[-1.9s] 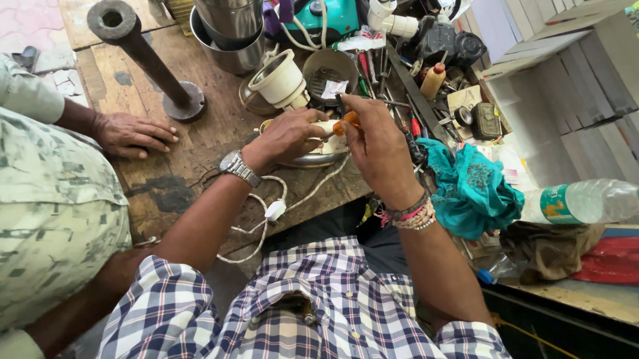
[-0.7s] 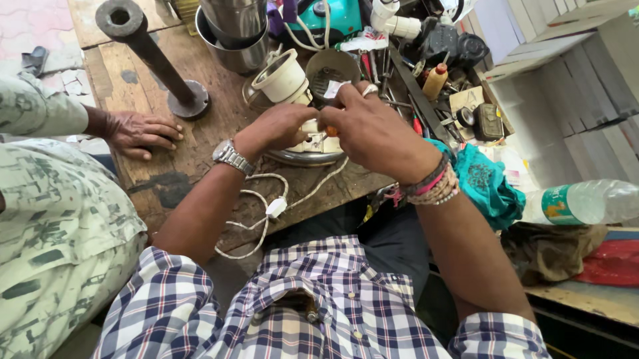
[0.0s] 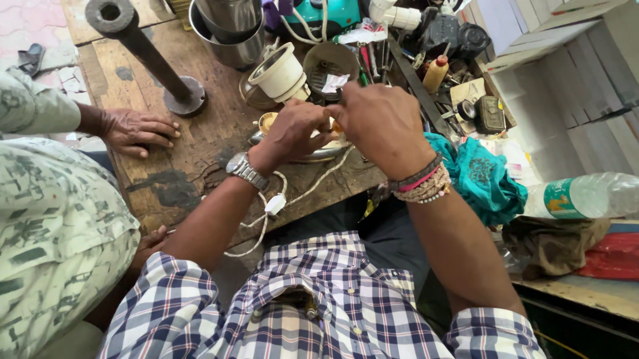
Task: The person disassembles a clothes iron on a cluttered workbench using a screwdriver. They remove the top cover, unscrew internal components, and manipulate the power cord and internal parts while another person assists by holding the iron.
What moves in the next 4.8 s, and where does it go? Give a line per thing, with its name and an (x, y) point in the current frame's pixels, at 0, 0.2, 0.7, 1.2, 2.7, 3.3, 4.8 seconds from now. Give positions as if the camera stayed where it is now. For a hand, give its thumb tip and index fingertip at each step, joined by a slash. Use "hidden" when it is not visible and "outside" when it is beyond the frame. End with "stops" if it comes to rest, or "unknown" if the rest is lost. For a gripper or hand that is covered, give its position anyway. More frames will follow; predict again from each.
orange-handled screwdriver: (337, 126) (339, 113) (353, 99) (365, 63) (299, 53) (379, 51) (388, 86)
cream clothes iron with cord: (312, 144) (318, 136) (317, 128) (324, 120) (295, 105) (299, 107) (300, 97)
left hand: (332, 138)/(327, 128) (316, 141)/(327, 105) (309, 122)/(319, 107) (333, 112)/(336, 94) (301, 83)/(296, 82) (303, 92)/(309, 88) (310, 90)/(301, 81)
right hand: (329, 112)/(348, 101) (335, 117)/(338, 95) (346, 103)/(357, 68) (357, 65)/(372, 27) (284, 30)/(312, 22) (407, 45)/(411, 46) (306, 110)/(302, 104)

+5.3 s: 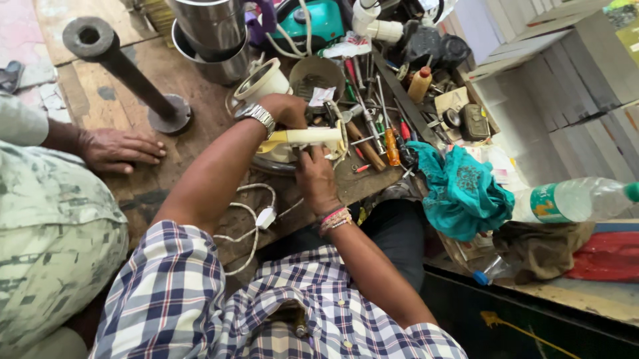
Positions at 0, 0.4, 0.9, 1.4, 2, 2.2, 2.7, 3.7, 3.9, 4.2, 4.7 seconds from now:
left hand: (307, 138)/(296, 127) (305, 137)/(294, 127) (296, 135)/(301, 132) (305, 136)/(295, 127) (301, 134)/(293, 130) (300, 124)/(291, 118) (250, 167)/(244, 137) (304, 124)/(298, 123) (305, 125)/(303, 121) (297, 125)/(295, 120) (299, 133)/(297, 129)
right hand: (303, 161)/(300, 152) (301, 155)/(296, 148) (302, 167)/(296, 161) (332, 161)/(332, 160) (304, 161)/(301, 156) (306, 162)/(300, 157) (309, 165)/(301, 158) (305, 155)/(303, 147) (301, 158)/(297, 149) (301, 159)/(298, 153) (294, 161)/(290, 152)

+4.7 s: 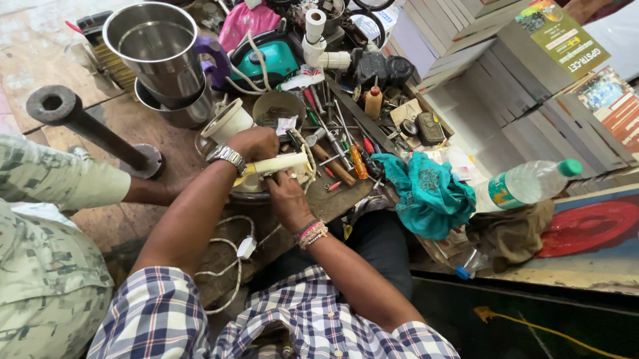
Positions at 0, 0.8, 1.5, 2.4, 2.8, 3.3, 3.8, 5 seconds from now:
orange-handled screwdriver: (354, 150) (354, 150) (354, 150) (354, 150) (351, 152) (354, 149) (378, 150) (313, 198)
cream clothes iron with cord: (272, 172) (270, 174) (272, 174) (269, 179) (264, 175) (264, 172) (264, 173) (248, 177)
left hand: (274, 159)/(271, 156) (271, 161)/(265, 157) (274, 162)/(263, 154) (297, 161)/(272, 166) (289, 167)/(275, 165) (265, 177)/(268, 158) (265, 169)/(272, 153) (248, 134)/(261, 114)
right hand: (272, 186)/(266, 179) (275, 187)/(270, 177) (274, 192)/(268, 186) (344, 183)/(345, 177) (356, 178)/(361, 162) (360, 167)/(370, 153) (383, 153)/(395, 145) (326, 200)/(331, 175)

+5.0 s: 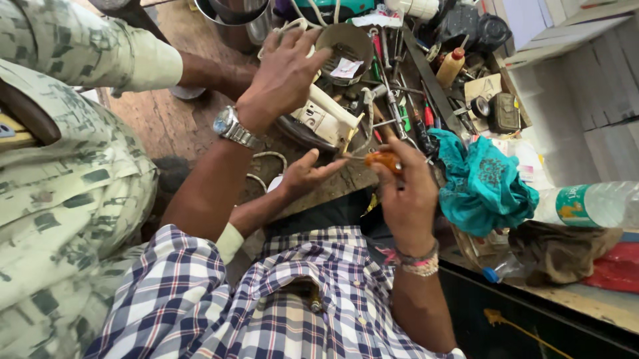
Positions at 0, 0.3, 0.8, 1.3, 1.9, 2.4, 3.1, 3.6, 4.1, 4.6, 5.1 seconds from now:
orange-handled screwdriver: (373, 160) (425, 159) (406, 154) (405, 151) (414, 168) (412, 164) (412, 164) (413, 163) (424, 156) (415, 154) (403, 158)
cream clothes iron with cord: (316, 114) (316, 114) (316, 114) (316, 114) (317, 136) (318, 112) (315, 110) (311, 110) (329, 112) (311, 108) (304, 108)
left hand: (306, 70)/(326, 50) (361, 98)/(363, 105) (437, 271)/(430, 267) (408, 338)/(400, 333) (305, 135)/(328, 119) (315, 108)/(311, 95) (289, 102)/(292, 78) (274, 112)/(269, 77) (335, 126)/(334, 76) (336, 144)/(330, 120) (329, 145)/(322, 119)
right hand: (377, 164)/(392, 138) (432, 163)/(458, 140) (409, 151)/(427, 130) (395, 153)/(413, 133) (411, 168)/(432, 155) (408, 164)/(429, 150) (409, 165)/(432, 147) (411, 163)/(435, 146) (426, 157)/(455, 143) (432, 155)/(456, 154) (419, 160)/(440, 158)

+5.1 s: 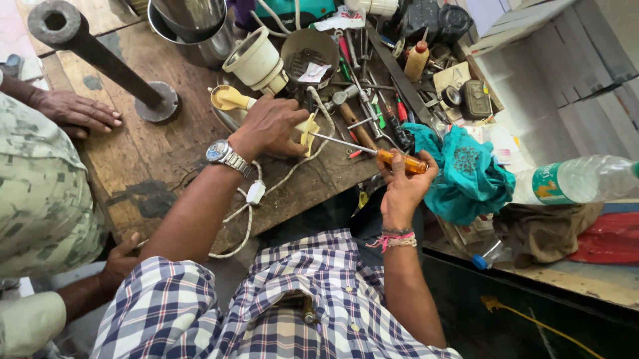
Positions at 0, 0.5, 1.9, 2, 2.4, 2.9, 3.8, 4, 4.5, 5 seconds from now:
orange-handled screwdriver: (381, 156) (382, 159) (379, 124) (384, 129) (390, 126) (381, 125) (375, 125) (377, 125) (382, 137) (381, 131)
left hand: (305, 149)/(296, 125) (303, 145)/(301, 121) (313, 136)/(307, 107) (312, 137)/(306, 108) (311, 135)/(307, 108) (306, 126)/(309, 109) (304, 128)/(308, 110) (307, 129)/(311, 110) (306, 130)/(309, 109) (311, 131)/(310, 110)
right hand: (398, 156)/(420, 152) (405, 155)/(394, 169) (368, 128)/(368, 122) (355, 130)/(355, 122) (344, 122)/(347, 119) (335, 120)/(334, 118) (317, 122)/(317, 116) (330, 125)/(326, 116) (330, 125)/(328, 125) (324, 122)/(322, 118)

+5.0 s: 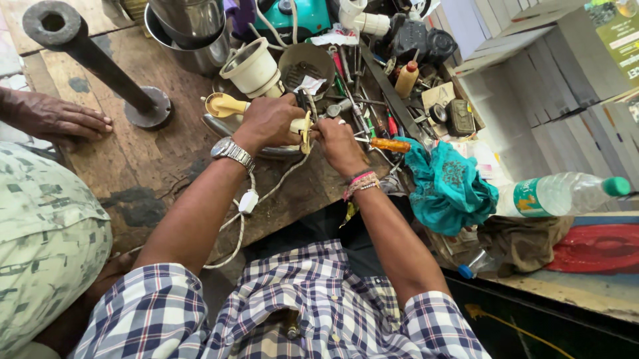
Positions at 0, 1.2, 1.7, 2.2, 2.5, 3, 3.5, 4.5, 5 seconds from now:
right hand: (315, 132)/(313, 127) (333, 136)/(333, 129) (323, 137)/(327, 135) (320, 132)/(323, 132) (317, 135)/(316, 133) (320, 134)/(317, 133) (313, 132)/(312, 127) (317, 138)/(315, 124) (325, 142)/(318, 137)

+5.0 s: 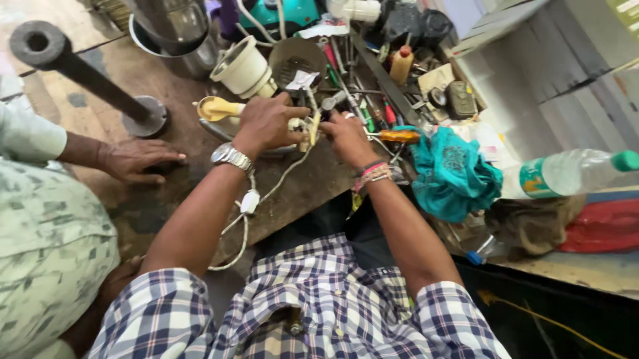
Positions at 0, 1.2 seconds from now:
cream plastic iron cover: (315, 130) (300, 159)
left hand: (308, 140)/(307, 115) (290, 94)/(289, 92)
right hand: (327, 134)/(319, 129) (308, 178)/(315, 148)

